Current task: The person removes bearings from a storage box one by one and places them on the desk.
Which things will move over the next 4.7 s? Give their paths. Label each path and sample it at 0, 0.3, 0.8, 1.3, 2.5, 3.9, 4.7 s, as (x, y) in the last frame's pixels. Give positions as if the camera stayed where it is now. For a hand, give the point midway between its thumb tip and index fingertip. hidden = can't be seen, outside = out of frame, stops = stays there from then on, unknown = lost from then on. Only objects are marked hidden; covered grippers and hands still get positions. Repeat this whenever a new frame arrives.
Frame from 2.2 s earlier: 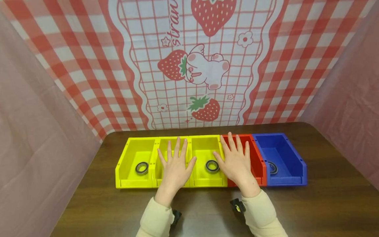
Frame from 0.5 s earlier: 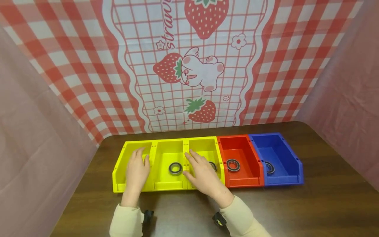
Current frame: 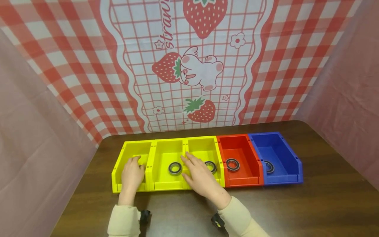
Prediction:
black and silver ball bearing: (139, 171) (139, 171) (140, 170) (139, 170) (135, 175) (136, 202) (134, 207)
left hand: (146, 159) (147, 164) (147, 167) (147, 166) (143, 173) (145, 205) (143, 207)

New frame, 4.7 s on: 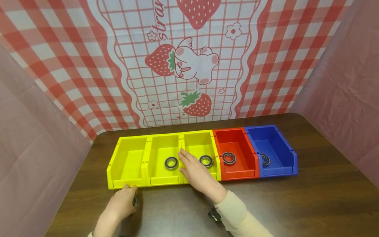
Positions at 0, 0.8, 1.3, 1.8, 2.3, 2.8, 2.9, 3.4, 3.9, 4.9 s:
left hand: (140, 202) (141, 200) (155, 184) (168, 165) (175, 160) (179, 160) stops

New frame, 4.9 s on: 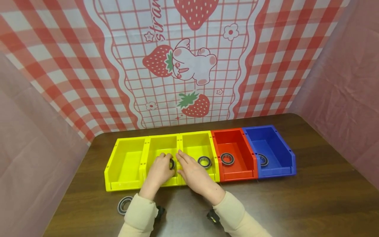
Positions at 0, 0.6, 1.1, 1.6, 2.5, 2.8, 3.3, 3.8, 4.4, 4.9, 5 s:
black and silver ball bearing: (169, 164) (167, 163) (166, 164) (166, 166) (164, 173) (164, 176) (164, 182) (164, 191) (164, 201) (164, 204) (165, 205)
left hand: (177, 163) (175, 162) (174, 163) (174, 164) (173, 172) (173, 175) (173, 181) (172, 192) (172, 202) stops

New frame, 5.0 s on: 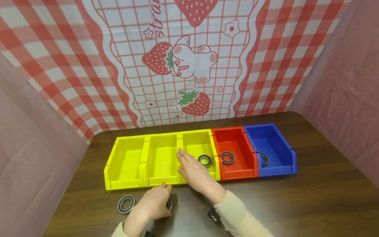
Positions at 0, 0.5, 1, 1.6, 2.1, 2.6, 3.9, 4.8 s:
left hand: (174, 203) (174, 205) (175, 205) (174, 203) (174, 204) (173, 204) (171, 204) (183, 186)

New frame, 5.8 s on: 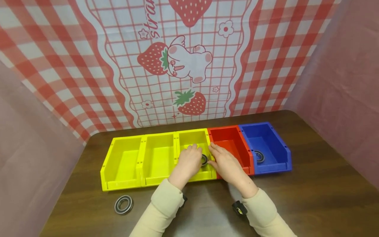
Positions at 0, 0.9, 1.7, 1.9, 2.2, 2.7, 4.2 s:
black and silver ball bearing: (201, 160) (202, 159) (202, 160) (202, 160) (201, 159) (201, 158) (201, 174)
left hand: (205, 157) (207, 159) (208, 157) (208, 157) (207, 156) (206, 157) (208, 174)

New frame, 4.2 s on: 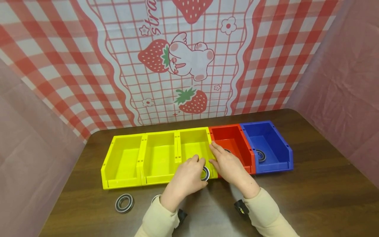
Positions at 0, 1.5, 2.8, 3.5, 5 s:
black and silver ball bearing: (203, 173) (206, 197) stops
left hand: (209, 172) (213, 193) (214, 196) (225, 175) (222, 161)
right hand: (213, 153) (213, 153) (213, 153) (225, 147) (224, 156)

